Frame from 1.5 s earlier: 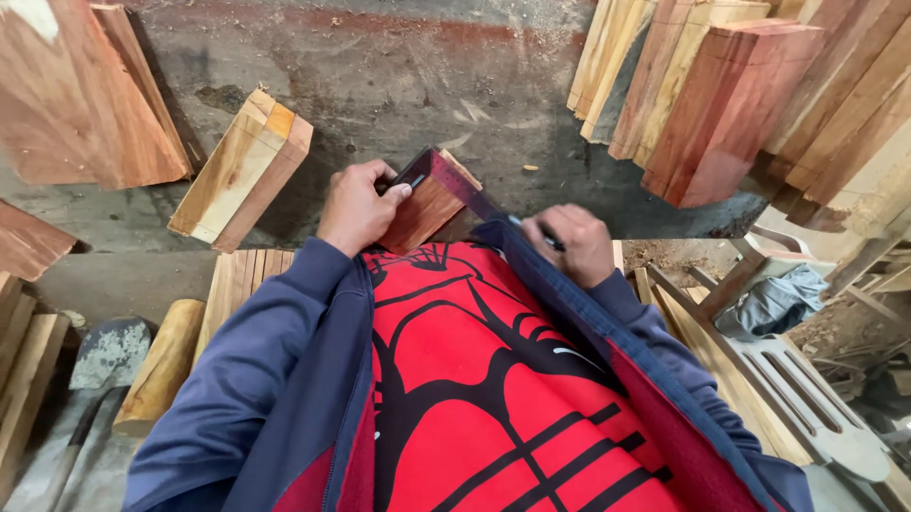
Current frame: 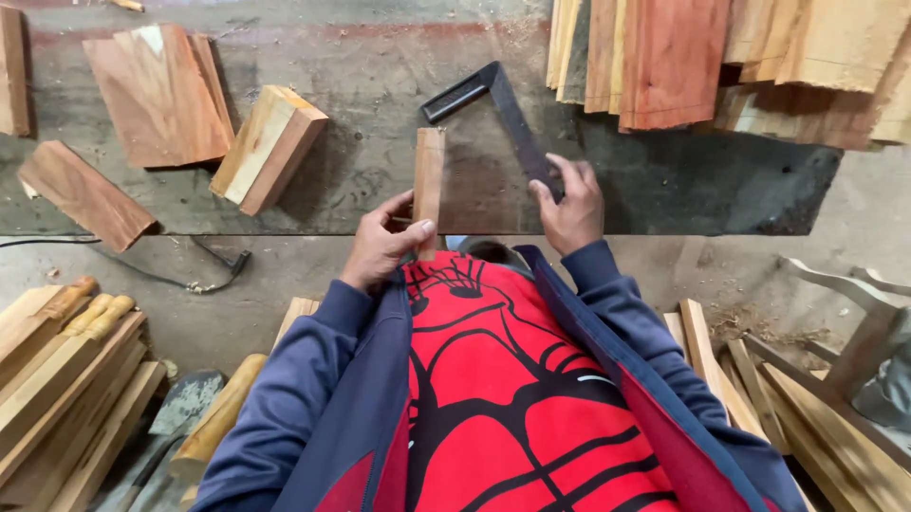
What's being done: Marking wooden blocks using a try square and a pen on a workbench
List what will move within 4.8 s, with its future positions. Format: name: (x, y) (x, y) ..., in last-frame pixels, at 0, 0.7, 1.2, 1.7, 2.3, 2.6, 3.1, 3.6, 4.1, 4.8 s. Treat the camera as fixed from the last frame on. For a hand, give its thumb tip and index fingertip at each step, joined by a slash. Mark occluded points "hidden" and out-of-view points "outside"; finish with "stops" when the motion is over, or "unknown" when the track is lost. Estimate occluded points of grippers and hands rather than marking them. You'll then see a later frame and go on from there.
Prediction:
metal try square with black handle: (505, 102) (516, 104) (516, 104) (516, 104) (516, 104) (518, 99) (514, 110) (552, 79) (537, 76) (581, 140)
pinkish-brown wooden block: (428, 189) (589, 164) (696, 24) (717, 8) (704, 39) stops
reddish wooden block: (283, 161) (283, 161) (283, 161) (283, 161) (283, 161) (283, 161) (301, 150) (401, 170) (403, 175) (406, 189)
dark pen: (555, 182) (672, 263) (695, 324) (660, 305) (587, 209) (556, 169) hidden hidden hidden hidden
left hand: (432, 226)/(418, 194) (565, 205)/(574, 198) (698, 31)/outside (716, 16)/outside (332, 231)/(301, 217) (295, 197)/(258, 173) (279, 202)/(258, 182) (360, 180)/(363, 170) (411, 206)/(396, 184) (401, 210)/(368, 186)
right hand: (534, 185)/(548, 157) (635, 260)/(670, 231) (686, 306)/(694, 291) (650, 290)/(652, 278) (535, 190)/(559, 158) (533, 177)/(555, 167) (537, 168)/(552, 126) (542, 91)/(544, 80) (515, 104)/(534, 100) (562, 178)/(576, 176)

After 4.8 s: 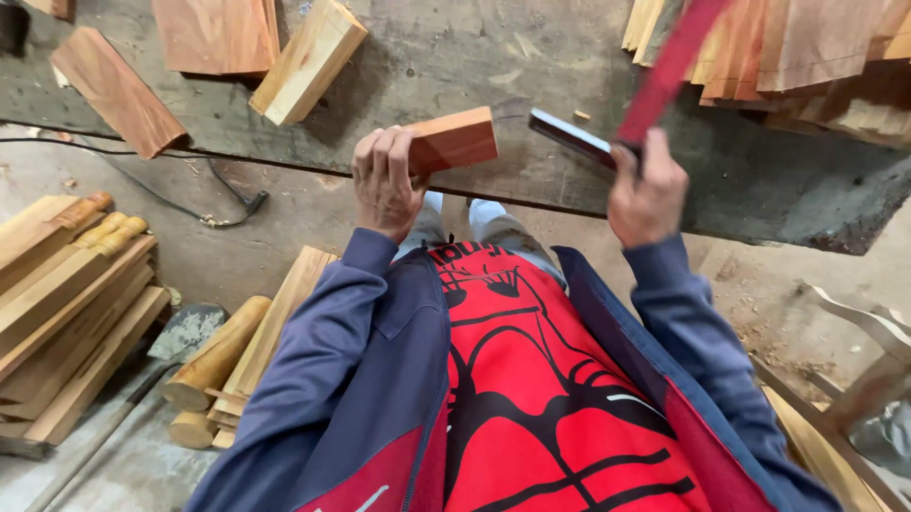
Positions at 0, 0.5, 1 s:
metal try square with black handle: (645, 111) (723, 259) (725, 183)
reddish wooden block: (444, 142) (446, 119) (431, 99)
left hand: (437, 162)/(409, 129) (452, 157)/(408, 106) (414, 123)/(419, 136)
right hand: (617, 149)/(631, 150) (693, 257)/(682, 275) (673, 229)/(714, 219)

